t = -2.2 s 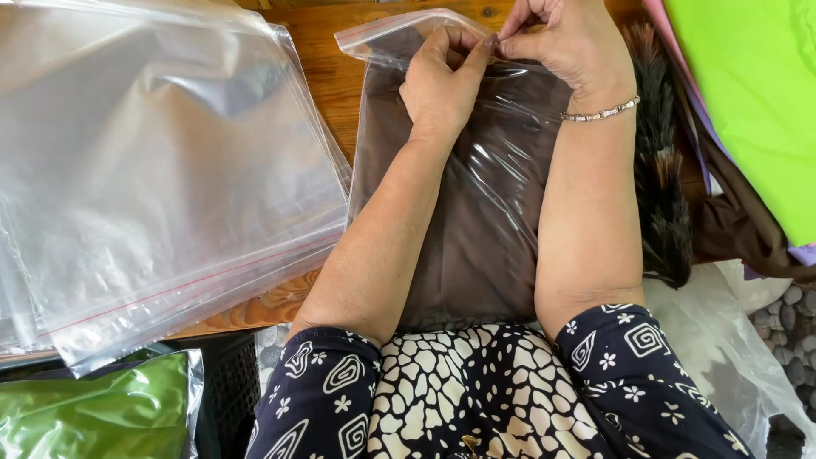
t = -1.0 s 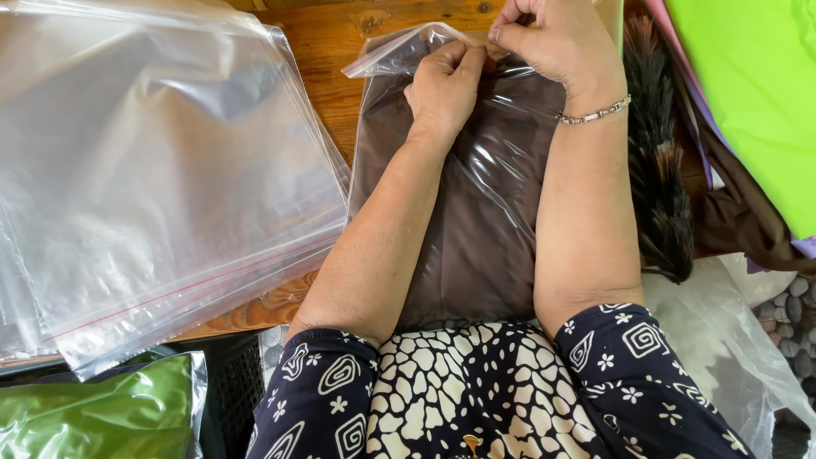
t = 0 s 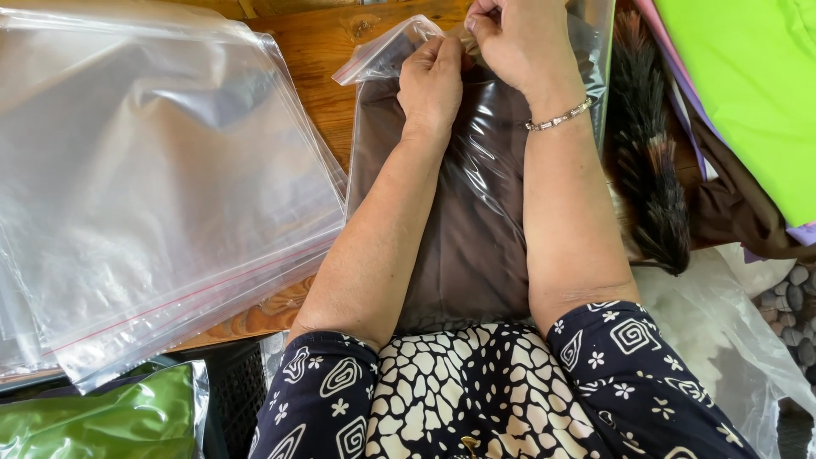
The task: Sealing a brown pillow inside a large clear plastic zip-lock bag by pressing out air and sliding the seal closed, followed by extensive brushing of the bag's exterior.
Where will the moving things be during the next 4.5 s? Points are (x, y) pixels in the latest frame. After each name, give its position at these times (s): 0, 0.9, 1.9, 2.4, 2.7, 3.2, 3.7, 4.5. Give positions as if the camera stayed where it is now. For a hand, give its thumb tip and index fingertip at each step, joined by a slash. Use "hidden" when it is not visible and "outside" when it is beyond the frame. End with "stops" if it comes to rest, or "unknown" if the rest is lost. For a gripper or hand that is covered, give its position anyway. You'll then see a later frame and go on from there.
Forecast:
clear zip-lock bag with brown pillow: (472, 185) (473, 180) (471, 180) (468, 170) (471, 165) (470, 172) (467, 164) (468, 164)
left hand: (452, 48)/(466, 71) (463, 47)/(460, 77) (452, 22)/(473, 52) (512, 55)/(489, 30) (512, 62)/(479, 15) (488, 56)/(467, 19) (486, 57)/(466, 26) (494, 67)/(472, 23)

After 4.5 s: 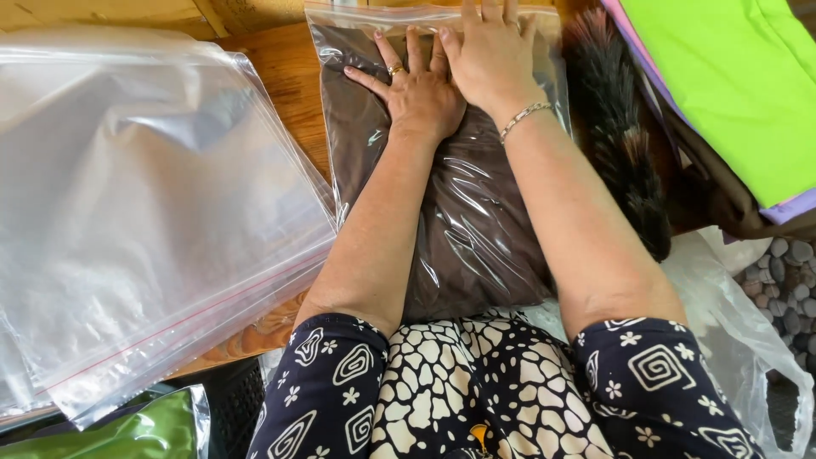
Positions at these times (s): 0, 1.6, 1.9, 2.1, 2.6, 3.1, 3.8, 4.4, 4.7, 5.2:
left hand: (466, 70)/(441, 27) (400, 26)/(360, 11) (431, 11)/outside (459, 14)/outside (492, 53)/(467, 10) (462, 53)/(445, 37) (455, 47)/(434, 35) (445, 40)/(429, 22) (449, 34)/(430, 14) (447, 34)/(437, 15)
right hand: (444, 29)/outside (450, 43)/(471, 15) (448, 40)/(468, 12) (448, 41)/(467, 14) (454, 41)/(472, 1) (464, 48)/(475, 23) (458, 49)/(472, 20) (457, 49)/(469, 21) stops

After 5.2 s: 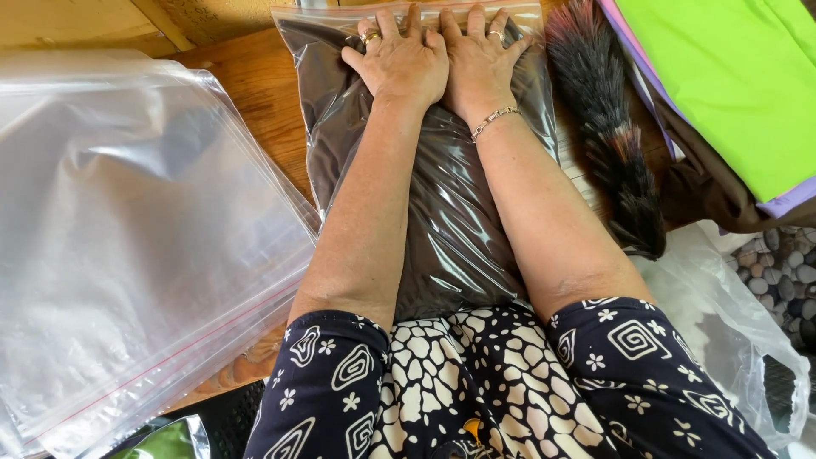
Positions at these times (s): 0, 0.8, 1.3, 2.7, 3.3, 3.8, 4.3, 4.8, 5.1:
left hand: (425, 33)/(414, 10) (428, 29)/(415, 10) (428, 32)/(420, 13) (424, 31)/(420, 20) (431, 35)/(420, 12) (451, 42)/(419, 3) (434, 48)/(415, 31) (445, 48)/(411, 18) (432, 17)/(406, 5)
right hand: (434, 43)/(443, 15) (438, 39)/(445, 13) (439, 45)/(445, 12) (432, 43)/(433, 9) (449, 53)/outside outside (444, 11)/outside (452, 19)/(446, 5) (456, 10)/(448, 11)

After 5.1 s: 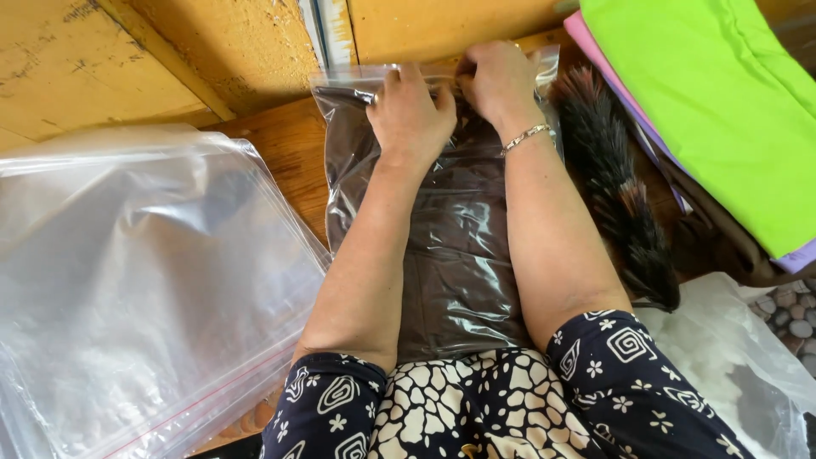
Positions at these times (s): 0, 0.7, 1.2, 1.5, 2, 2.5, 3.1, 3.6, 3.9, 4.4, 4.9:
clear zip-lock bag with brown pillow: (456, 207) (464, 212) (463, 224) (461, 225) (460, 225) (459, 225) (455, 222) stops
left hand: (443, 89)/(421, 79) (456, 83)/(452, 89) (455, 101)/(457, 112) (459, 101)/(456, 114) (468, 104)/(458, 115) (457, 105)/(447, 124) (430, 88)/(425, 99) (435, 92)/(427, 99) (420, 88)/(421, 103) (414, 101)/(420, 109) (434, 88)/(424, 100)
right hand: (466, 79)/(459, 80) (512, 74)/(521, 68) (507, 112)/(519, 75) (487, 112)/(506, 103) (500, 112)/(509, 105) (488, 109)/(494, 94) (478, 109)/(484, 76) (475, 91)/(485, 89) (477, 103)/(487, 82) (477, 90)/(486, 92) (495, 85)/(507, 82)

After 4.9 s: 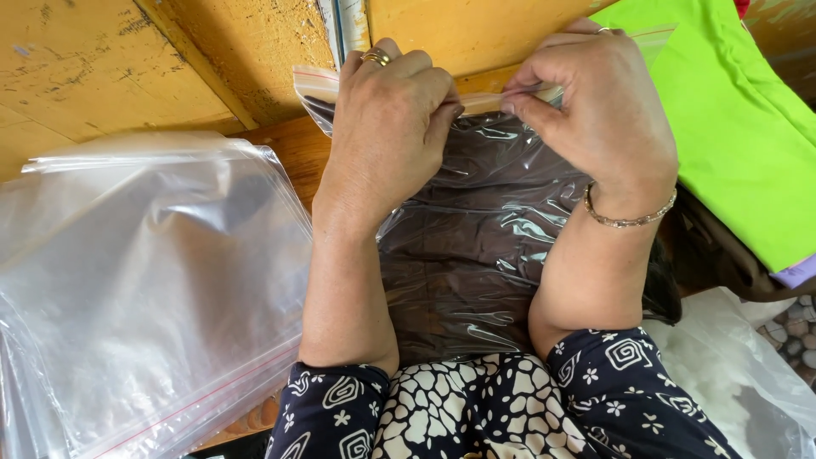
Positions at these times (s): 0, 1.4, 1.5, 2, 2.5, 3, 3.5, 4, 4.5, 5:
clear zip-lock bag with brown pillow: (468, 223) (476, 235) (477, 233) (477, 240) (470, 240) (470, 241) (469, 220) (465, 229) (458, 230) (457, 212)
left hand: (448, 101)/(438, 111) (525, 126)/(515, 136) (524, 125)/(517, 136) (554, 123)/(536, 133) (546, 130)/(528, 132) (556, 133)/(519, 134) (454, 102)/(450, 111) (484, 117)/(466, 125) (387, 115)/(372, 124) (332, 33)/(332, 52)
right hand: (504, 100)/(515, 98) (576, 121)/(610, 65) (595, 110)/(625, 71) (580, 89)/(591, 96) (566, 120)/(566, 122) (563, 106)/(561, 110) (624, 62)/(654, 34) (519, 109)/(533, 112) (576, 94)/(592, 89) (605, 64)/(645, 71)

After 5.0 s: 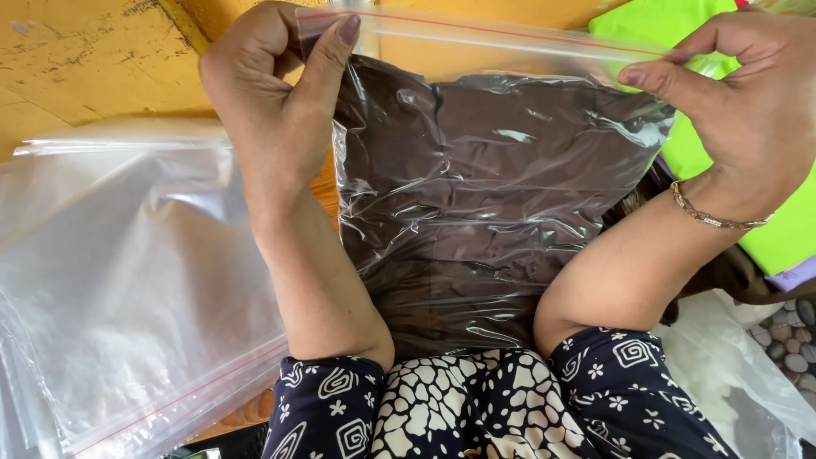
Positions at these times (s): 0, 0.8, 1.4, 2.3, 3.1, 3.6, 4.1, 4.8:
clear zip-lock bag with brown pillow: (465, 204) (474, 188) (466, 207) (490, 214) (480, 204) (493, 208) (496, 211) (504, 221)
dark feather duster: (627, 207) (627, 207) (627, 207) (627, 207) (597, 192) (595, 159) (582, 131) (501, 232)
left hand: (354, 17)/(352, 37) (334, 23)/outside (514, 155)/(486, 112) unknown
right hand: (614, 64)/(653, 71) (637, 32)/(643, 43) (497, 106)/(518, 73) (540, 210)/(551, 182) (648, 292)/(648, 261) (628, 213)/(618, 185) (605, 176)/(596, 150) (582, 301)/(574, 275)

